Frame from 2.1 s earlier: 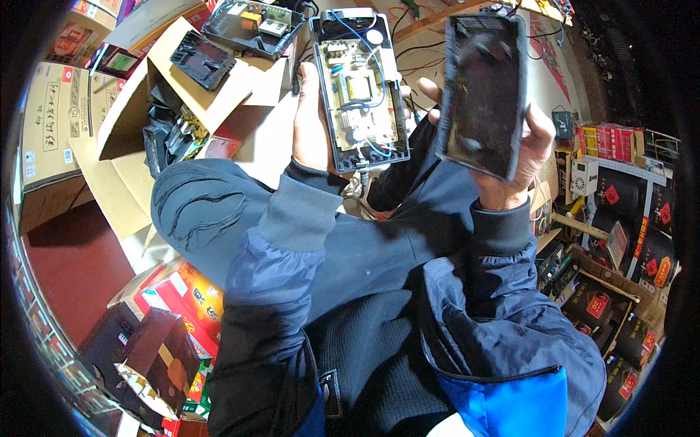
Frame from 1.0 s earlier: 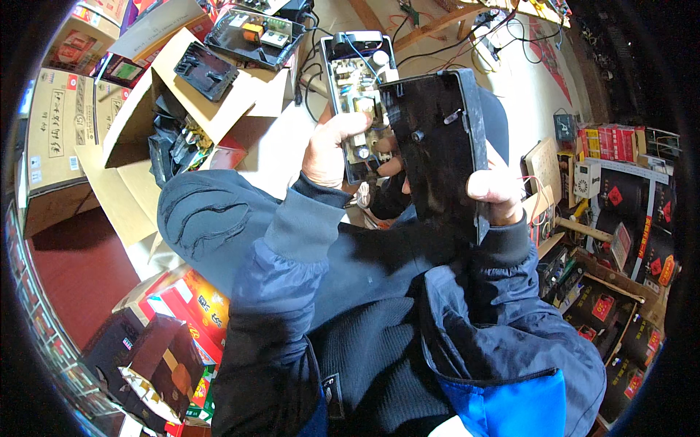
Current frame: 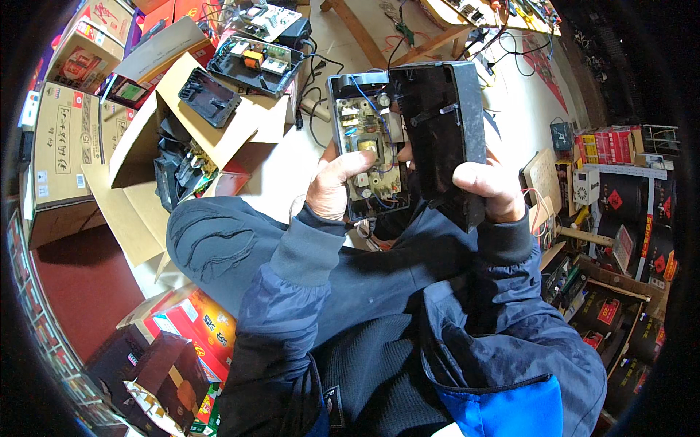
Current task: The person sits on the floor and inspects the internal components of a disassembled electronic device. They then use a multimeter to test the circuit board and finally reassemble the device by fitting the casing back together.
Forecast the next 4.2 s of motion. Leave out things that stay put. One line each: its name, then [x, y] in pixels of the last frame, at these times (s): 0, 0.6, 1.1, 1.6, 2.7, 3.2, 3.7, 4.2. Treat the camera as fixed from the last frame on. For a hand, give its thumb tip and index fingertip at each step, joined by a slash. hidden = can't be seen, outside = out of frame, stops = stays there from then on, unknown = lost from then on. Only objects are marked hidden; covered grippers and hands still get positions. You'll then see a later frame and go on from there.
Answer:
open charger with exposed circuit board: [369, 144] [360, 140] [352, 137] [368, 146] stops
dusty black plastic cover: [440, 142] [455, 130] [448, 140] [443, 135] stops
left hand: [364, 157]/[378, 125] [352, 145]/[374, 114] [352, 141]/[365, 104] [376, 148]/[378, 121] [379, 153]/[387, 122] [379, 150]/[388, 118] stops
right hand: [454, 176]/[429, 94] [488, 124]/[430, 100] [478, 126]/[432, 110] [474, 127]/[427, 110] [488, 122]/[430, 100] [487, 128]/[433, 107] [485, 122]/[423, 103] [484, 124]/[427, 104]

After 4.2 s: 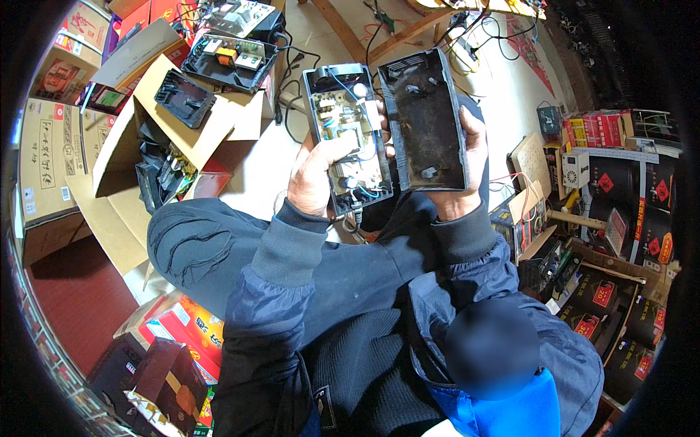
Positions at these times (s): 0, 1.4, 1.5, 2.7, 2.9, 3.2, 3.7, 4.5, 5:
open charger with exposed circuit board: [348, 139] [301, 115] [301, 114] [128, 162] [125, 171] [129, 170] [131, 161] [141, 162] [142, 163]
dusty black plastic cover: [422, 120] [400, 118] [398, 118] [169, 185] stops
black plastic cover with two white glue spots: [148, 187] [148, 187] [148, 187] [148, 187] [148, 187] [154, 183] [165, 176] stops
left hand: [350, 136]/[365, 104] [291, 131]/[320, 100] [293, 128]/[321, 99] [120, 190]/[137, 138] [118, 196]/[130, 150] [125, 190]/[134, 151] [127, 180]/[137, 144] [128, 183]/[151, 137] [131, 182]/[149, 139]
right hand: [466, 109]/[404, 90] [448, 96]/[391, 81] [439, 96]/[388, 84] [169, 160]/[171, 152] [155, 158]/[155, 143] [158, 165]/[160, 146] [180, 148]/[176, 123] [181, 155]/[171, 123] [185, 160]/[170, 128]

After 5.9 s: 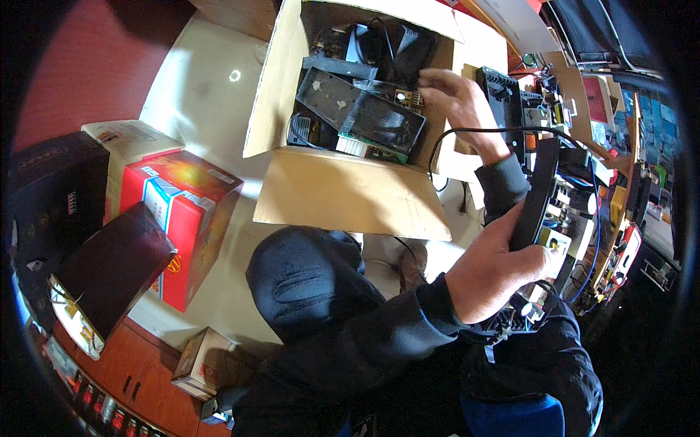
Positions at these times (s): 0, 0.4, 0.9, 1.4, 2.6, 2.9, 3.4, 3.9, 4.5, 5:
open charger with exposed circuit board: [556, 235] [541, 207] [548, 216] [554, 246] [514, 253] [513, 277] [500, 269] [505, 267] stops
black plastic cover with yellow label: [339, 68] [337, 67] [379, 55] [483, 71] [592, 299] [568, 302] [534, 287] [555, 298] stops
left hand: [551, 254]/[561, 221] [533, 232]/[547, 197] [542, 227]/[551, 200] [555, 254]/[564, 222] [513, 265]/[533, 220] [507, 294]/[536, 243] [499, 280]/[515, 242] [510, 276]/[526, 238] [508, 272]/[524, 240] [511, 270]/[522, 234]
right hand: [424, 90]/[422, 74] [367, 79]/[369, 67] [432, 68]/[415, 71] [503, 119]/[505, 96] [537, 317]/[554, 316] [528, 329]/[531, 315] [523, 305]/[523, 267] [550, 293]/[541, 274] [546, 294]/[540, 275] [545, 295]/[540, 275]

